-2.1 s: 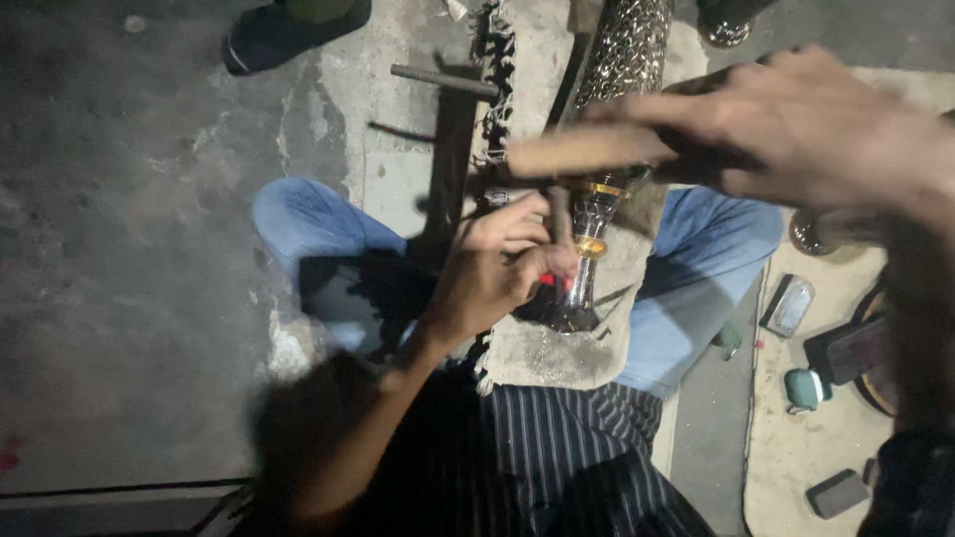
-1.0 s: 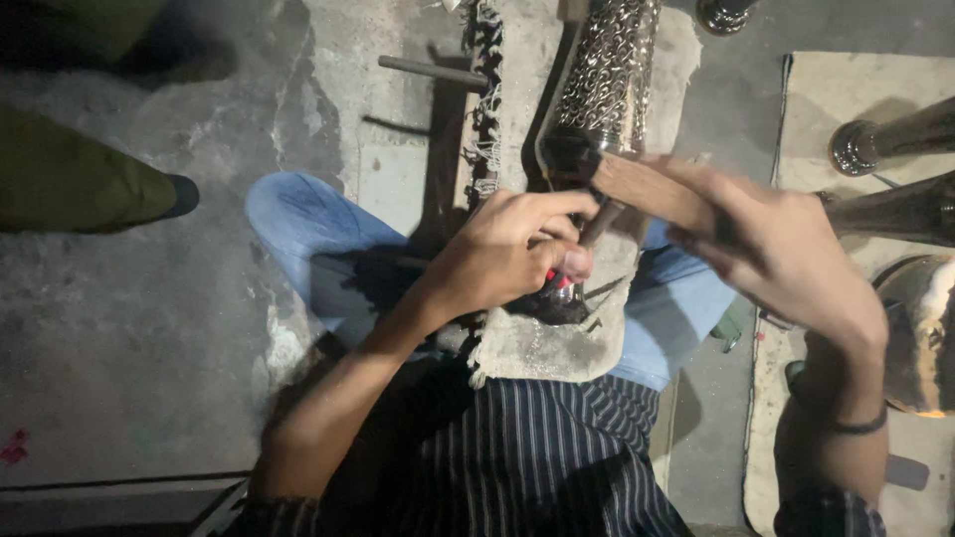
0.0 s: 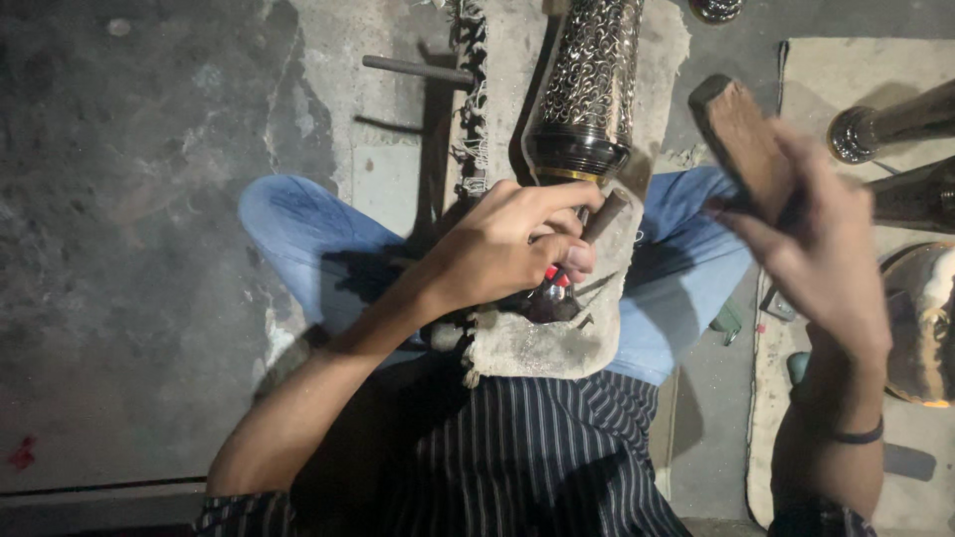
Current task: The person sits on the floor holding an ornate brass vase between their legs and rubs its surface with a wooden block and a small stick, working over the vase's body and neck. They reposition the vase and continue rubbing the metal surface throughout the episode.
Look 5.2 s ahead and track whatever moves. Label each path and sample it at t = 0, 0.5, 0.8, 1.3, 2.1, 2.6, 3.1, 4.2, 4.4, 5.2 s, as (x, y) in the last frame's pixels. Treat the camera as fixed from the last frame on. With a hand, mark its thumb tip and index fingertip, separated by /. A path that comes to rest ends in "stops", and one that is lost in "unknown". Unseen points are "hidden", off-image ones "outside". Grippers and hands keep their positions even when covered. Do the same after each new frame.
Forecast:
wooden striking block: (754, 157) (670, 101) (620, 135) (768, 95) (727, 230) (806, 186) (746, 226) (729, 148) (711, 134) (692, 187)
red-tipped metal chisel: (589, 234) (539, 233) (547, 238) (550, 237) (600, 232) (610, 244) (621, 256) (581, 237) (579, 237) (601, 239)
left hand: (574, 250)/(598, 211) (539, 242)/(537, 227) (542, 243)/(546, 230) (548, 246)/(560, 223) (611, 261)/(614, 217) (603, 271)/(623, 216) (616, 281)/(644, 229) (598, 259)/(579, 225) (594, 254)/(576, 226) (596, 265)/(614, 215)
right hand: (714, 219)/(759, 134) (663, 183)/(655, 89) (645, 188)/(609, 88) (711, 143)/(790, 41) (679, 267)/(732, 199) (725, 215)/(795, 160) (691, 250)/(753, 189) (679, 206)/(729, 172) (673, 188)/(705, 125) (666, 234)/(690, 163)

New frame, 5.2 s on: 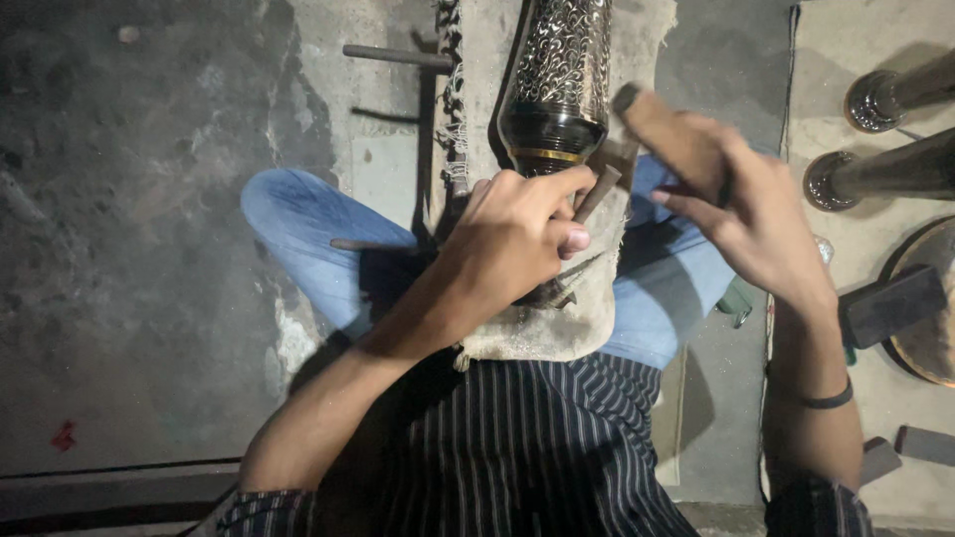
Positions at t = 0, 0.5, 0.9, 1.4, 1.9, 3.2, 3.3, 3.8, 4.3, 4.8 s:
wooden striking block: (683, 149) (737, 135) (749, 138) (748, 175) (736, 198) (768, 94) (724, 131) (683, 197) (702, 203) (697, 153)
red-tipped metal chisel: (585, 209) (584, 211) (592, 214) (602, 213) (618, 222) (584, 212) (589, 214) (617, 216) (564, 216) (578, 215)
left hand: (581, 237)/(597, 182) (578, 235)/(592, 185) (582, 236)/(601, 187) (604, 241)/(619, 184) (622, 247)/(640, 188) (599, 235)/(586, 198) (600, 241)/(589, 205) (613, 241)/(612, 219) (574, 233)/(569, 182) (576, 249)/(584, 190)
right hand: (659, 203)/(680, 123) (695, 183)/(739, 128) (679, 190)/(721, 134) (692, 214)/(741, 156) (685, 227)/(722, 196) (726, 157)/(785, 69) (702, 200)/(714, 155) (667, 249)/(682, 175) (660, 236)/(687, 193) (656, 197)/(695, 160)

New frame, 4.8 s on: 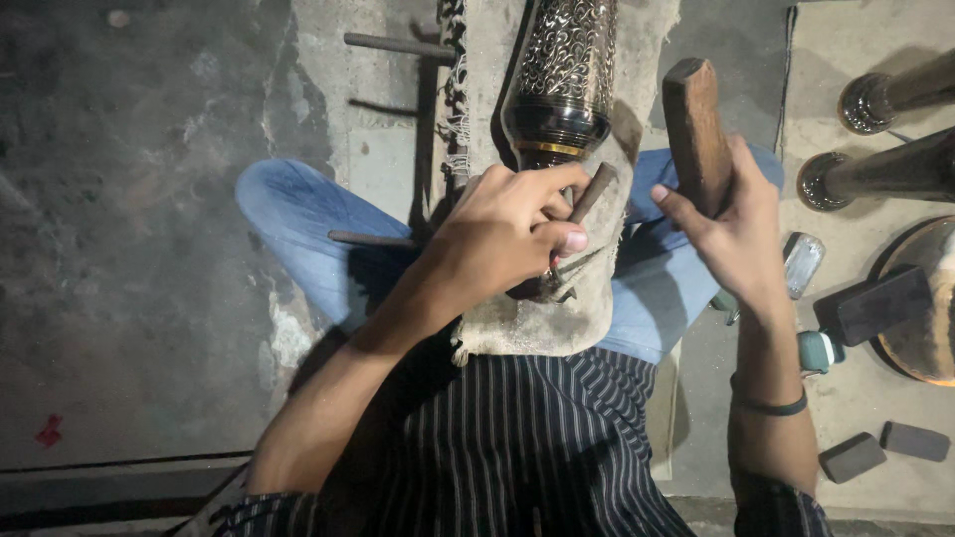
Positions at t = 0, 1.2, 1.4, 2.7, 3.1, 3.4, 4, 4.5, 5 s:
wooden striking block: (698, 149) (688, 155) (713, 120) (582, 303) (711, 239) (591, 318) (577, 334) (706, 215) (777, 77)
red-tipped metal chisel: (580, 209) (554, 213) (554, 212) (418, 175) (492, 83) (515, 47) (645, 33) (665, 43) (667, 47)
ornate engraved brass vase: (558, 101) (558, 101) (558, 101) (543, 91) (546, 82) (559, 85) (556, 85) (557, 94) (557, 94)
left hand: (577, 243)/(586, 183) (561, 226)/(556, 196) (553, 217)/(554, 189) (434, 178)/(424, 169) (509, 123)/(507, 85) (552, 96)/(541, 46) (643, 77)/(661, 21) (635, 83)/outside (639, 85)/(693, 1)
right hand: (656, 193)/(696, 156) (645, 204)/(681, 173) (674, 174)/(711, 115) (592, 321)/(589, 273) (658, 242)/(701, 224) (587, 317)/(591, 280) (566, 317)/(552, 285) (664, 198)/(702, 174) (737, 102)/(795, 48)

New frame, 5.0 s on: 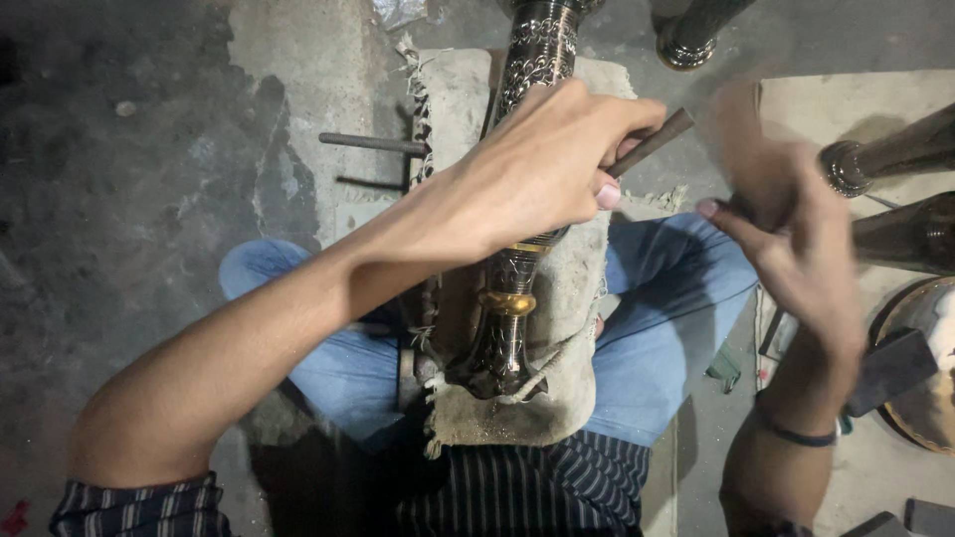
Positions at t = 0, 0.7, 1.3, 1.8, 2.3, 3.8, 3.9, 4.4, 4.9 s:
wooden striking block: (754, 172) (791, 189) (778, 247) (735, 267) (708, 309) (750, 222) (788, 184) (750, 135) (773, 116)
red-tipped metal chisel: (634, 154) (640, 176) (650, 201) (651, 231) (639, 252) (658, 196) (653, 189) (632, 154) (600, 170)
left hand: (609, 189)/(657, 112) (607, 188)/(680, 133) (607, 223)/(686, 171) (608, 238)/(688, 216) (601, 243)/(682, 244) (611, 215)/(676, 171) (616, 206)/(687, 157) (566, 180)/(625, 140) (563, 192)/(590, 160)
right hand: (715, 195)/(769, 145) (739, 200)/(821, 146) (708, 238)/(807, 206) (682, 251)/(815, 239) (645, 281)/(763, 273) (704, 229)/(766, 193) (701, 221)/(762, 178) (754, 184)/(805, 117) (770, 184)/(818, 57)

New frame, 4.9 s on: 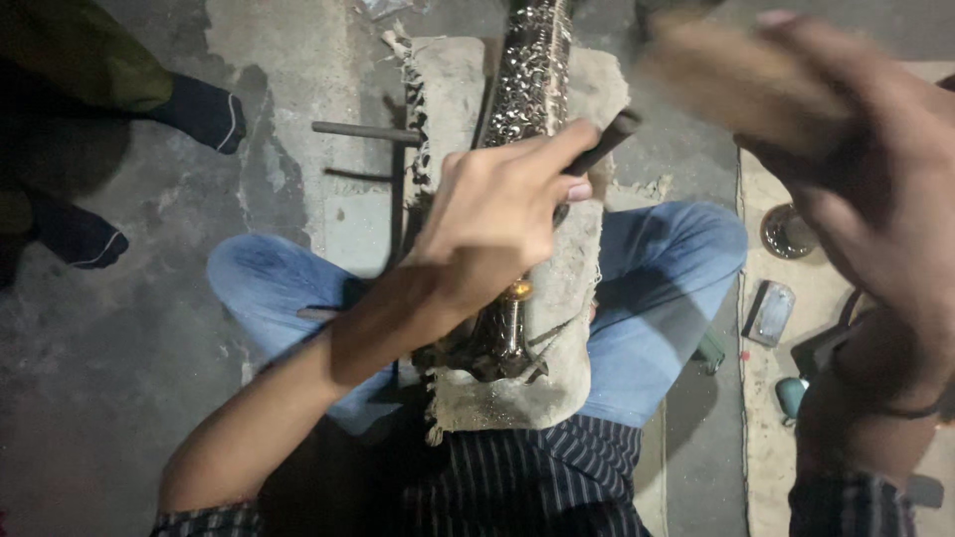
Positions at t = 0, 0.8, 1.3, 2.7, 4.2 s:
wooden striking block: (761, 97) (732, 210) (740, 212) (686, 256) (618, 360)
red-tipped metal chisel: (597, 152) hidden hidden (322, 271) (841, 489)
dark metal chisel: hidden hidden hidden (154, 281) (413, 274)
left hand: (561, 175)/(587, 142) (276, 332)/(247, 349) (290, 329)/(253, 343) (257, 243)/(194, 262) (435, 289)/(426, 257)
right hand: (758, 164)/(805, 39) (676, 199)/(710, 189) (684, 200)/(712, 197) (661, 262)/(704, 219) (719, 319)/(733, 285)

